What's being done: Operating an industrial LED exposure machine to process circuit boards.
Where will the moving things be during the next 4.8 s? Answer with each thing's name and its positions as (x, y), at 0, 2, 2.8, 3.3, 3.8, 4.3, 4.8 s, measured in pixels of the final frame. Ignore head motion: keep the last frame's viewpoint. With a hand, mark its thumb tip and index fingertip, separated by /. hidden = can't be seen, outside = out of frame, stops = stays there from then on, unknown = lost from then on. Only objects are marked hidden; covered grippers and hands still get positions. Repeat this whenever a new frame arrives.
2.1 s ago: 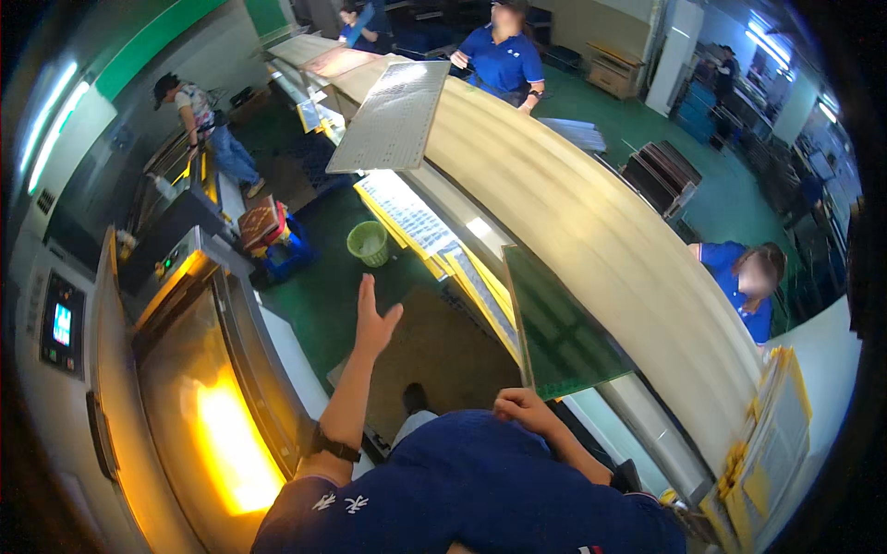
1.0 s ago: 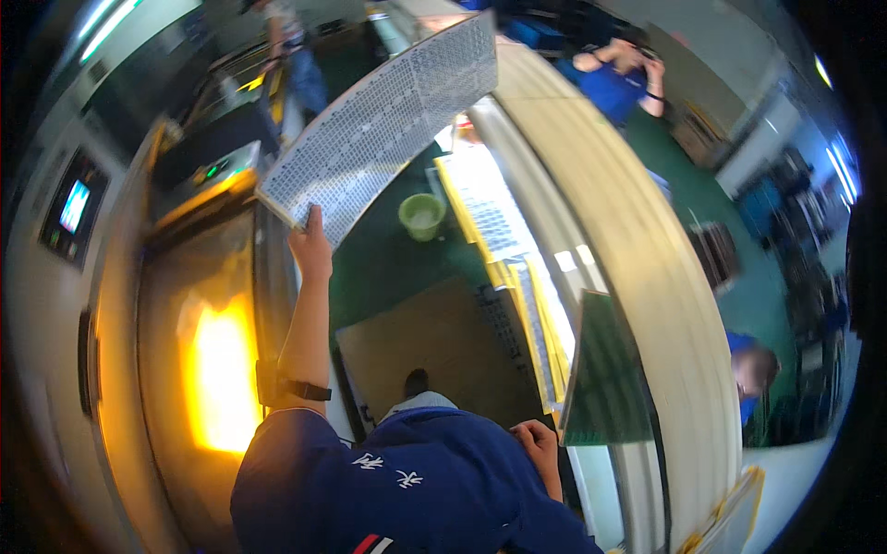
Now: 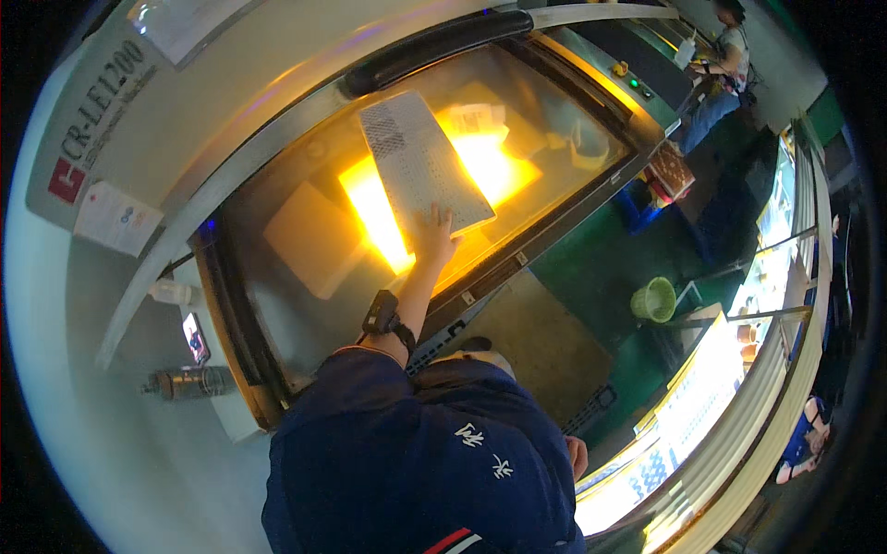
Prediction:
upper exposure frame with clear lid and black handle: (367, 76) (442, 25) (415, 184) (398, 206) (399, 231) (408, 229) (404, 220)
left hand: (456, 234)/(449, 209) (425, 65)/(421, 31) (497, 312)/(493, 288) (520, 308)/(513, 296) (468, 290)/(450, 276) (469, 288)/(451, 272) (470, 280)/(450, 264)
right hand: (579, 439)/(563, 442) (512, 504)/(511, 497) (524, 449)/(523, 445) (545, 355)/(543, 355) (546, 279)/(543, 275) (509, 292)/(504, 282) (511, 293)/(506, 281)

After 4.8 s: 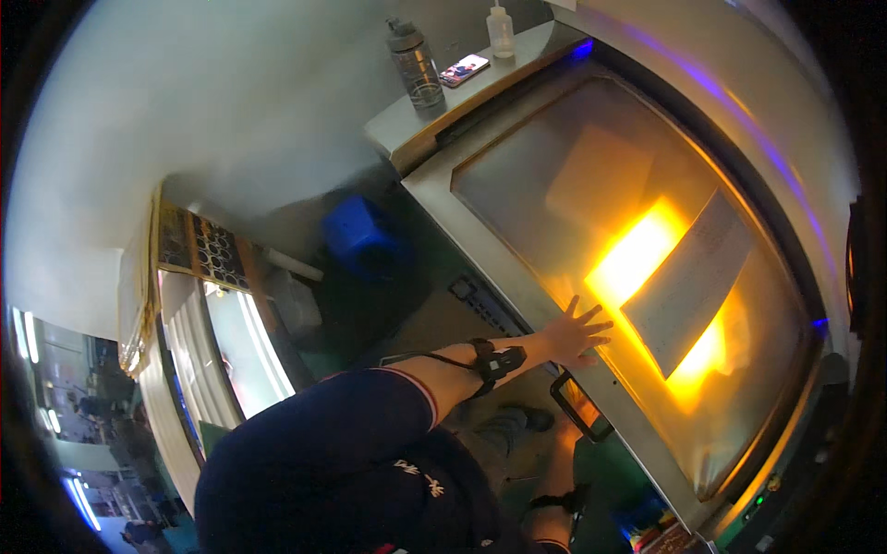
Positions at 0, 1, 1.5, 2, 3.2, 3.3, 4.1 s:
yellow squeegee: hidden (670, 496) (631, 382) (708, 284) (637, 400) (647, 409) (643, 412)
left hand: (595, 364)/(609, 339) (603, 368)/(615, 345) (599, 379)/(625, 349) (680, 267)/(697, 254) (582, 363)/(611, 355) (603, 375)/(625, 363) (595, 389)/(624, 366)
right hand: (572, 402)/(583, 396) (611, 534)/(624, 528) (655, 438)/(663, 410) (732, 337)/(735, 312) (705, 457)/(718, 455) (723, 483)/(734, 484) (673, 464)/(692, 439)

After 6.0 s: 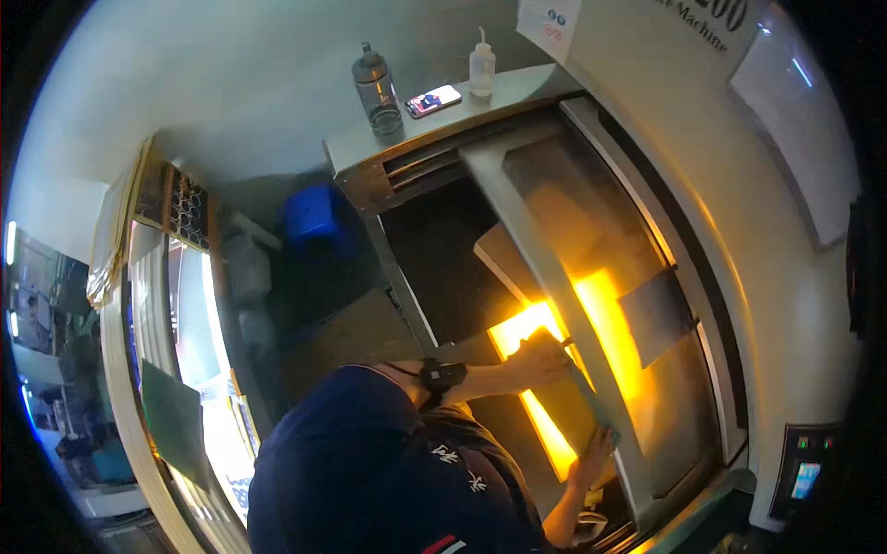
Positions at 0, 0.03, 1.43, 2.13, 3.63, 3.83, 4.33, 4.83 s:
lower exposure frame with clear lid and black handle: hidden hidden (535, 374) (567, 373) (659, 177) stops
dark copper-edged circuit board: hidden hidden (445, 312) (445, 312) (522, 289) (450, 387) (192, 419) (171, 407)
left hand: (534, 378)/(564, 362) (525, 392)/(562, 376) (440, 384)/(453, 407) (492, 443)/(540, 516) (421, 276)/(449, 255) (425, 255)/(441, 236) (466, 248)/(487, 228) (471, 240)/(491, 223)
right hand: (585, 443)/(599, 421) (579, 452)/(593, 431) (446, 475)/(469, 461) outside (506, 393)/(498, 403) (383, 437)/(370, 432) (224, 372)/(233, 367) (210, 385)/(220, 369)

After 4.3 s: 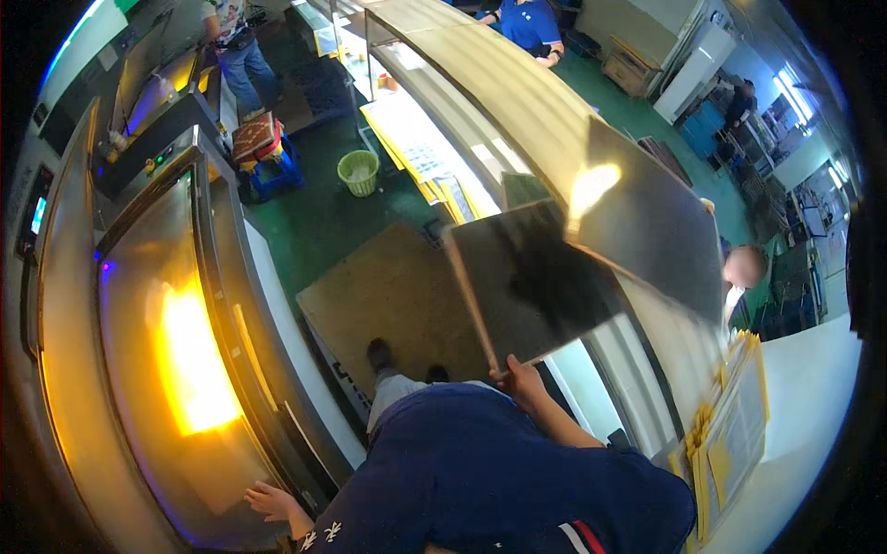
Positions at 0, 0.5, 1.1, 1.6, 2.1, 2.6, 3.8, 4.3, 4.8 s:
lower exposure frame with clear lid and black handle: (67, 346) (67, 346) (67, 346) (67, 346) (67, 346) (179, 464) (200, 404) (170, 366) (174, 337)
dark copper-edged circuit board: (534, 284) (576, 282) hidden hidden hidden hidden hidden hidden hidden
dark copper-edged circuit board: (651, 222) (651, 222) (528, 203) (177, 425) (192, 486) (218, 511) (188, 460) stops
left hand: (257, 482)/(246, 492) (258, 486)/(247, 495) (264, 489)/(253, 499) (246, 494)/(239, 509) (245, 460)/(231, 474) (246, 425)/(231, 432) (246, 474)/(237, 488) (256, 384)/(238, 393) (242, 373)/(224, 382)
right hand: (508, 355)/(498, 364) (511, 340)/(504, 361) (469, 195)/(462, 188) (248, 361)/(243, 359) (67, 320)/(44, 280) (118, 293)/(107, 284) (88, 348)/(54, 321) unknown

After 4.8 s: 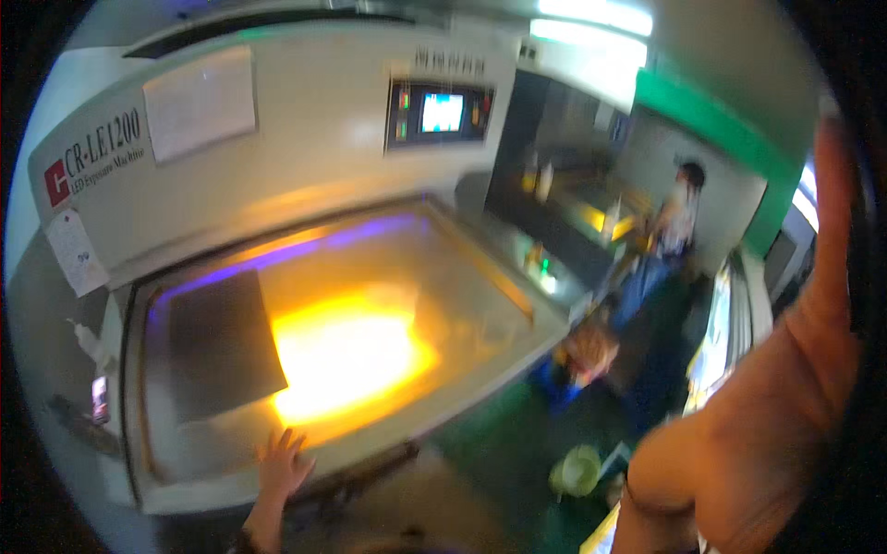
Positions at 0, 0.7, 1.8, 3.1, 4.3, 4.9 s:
lower exposure frame with clear lid and black handle: (333, 346) (282, 376) (290, 383) stops
yellow squeegee: hidden hidden (490, 457) (186, 330) (262, 475) (216, 307)
left hand: (305, 467)/(292, 443) (313, 473)/(299, 450) (314, 469)/(299, 450) (156, 348)/(164, 329) (226, 500)/(227, 470) (185, 324)/(192, 304)

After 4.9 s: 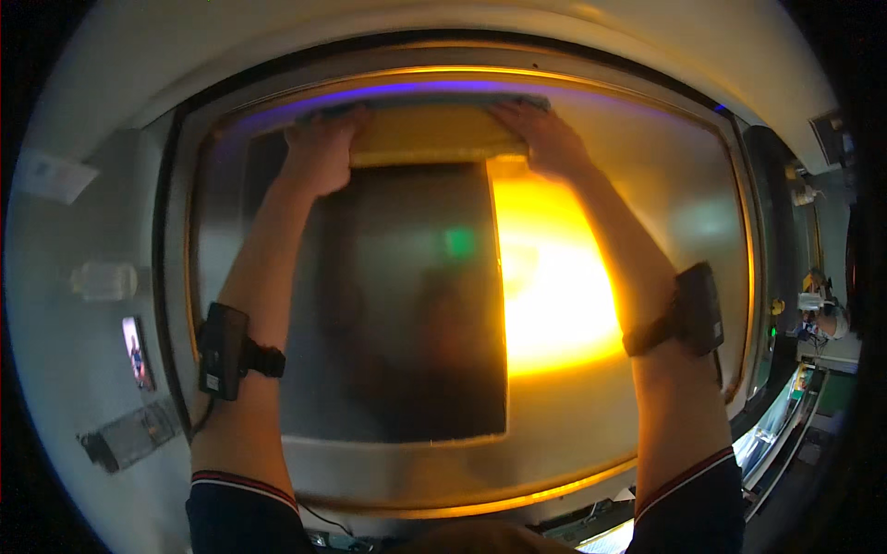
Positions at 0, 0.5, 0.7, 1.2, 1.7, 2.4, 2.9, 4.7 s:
yellow squeegee: (423, 132) (430, 155) (461, 313) (515, 425) (541, 398) (385, 309) (391, 102) (466, 414)
left hand: (335, 151)/(364, 109) (338, 183)/(368, 137) (372, 364)/(383, 325) (462, 502)/(469, 465) (488, 477)/(497, 436) (288, 352)/(304, 310) (300, 124)/(306, 105) (353, 507)/(338, 490)
right hand: (527, 145)/(490, 108) (539, 174)/(505, 139) (562, 335)/(534, 315) (705, 357)/(710, 340) (756, 340)/(771, 335) (577, 468)/(583, 445) (590, 479)/(605, 447) (517, 382)/(540, 354)

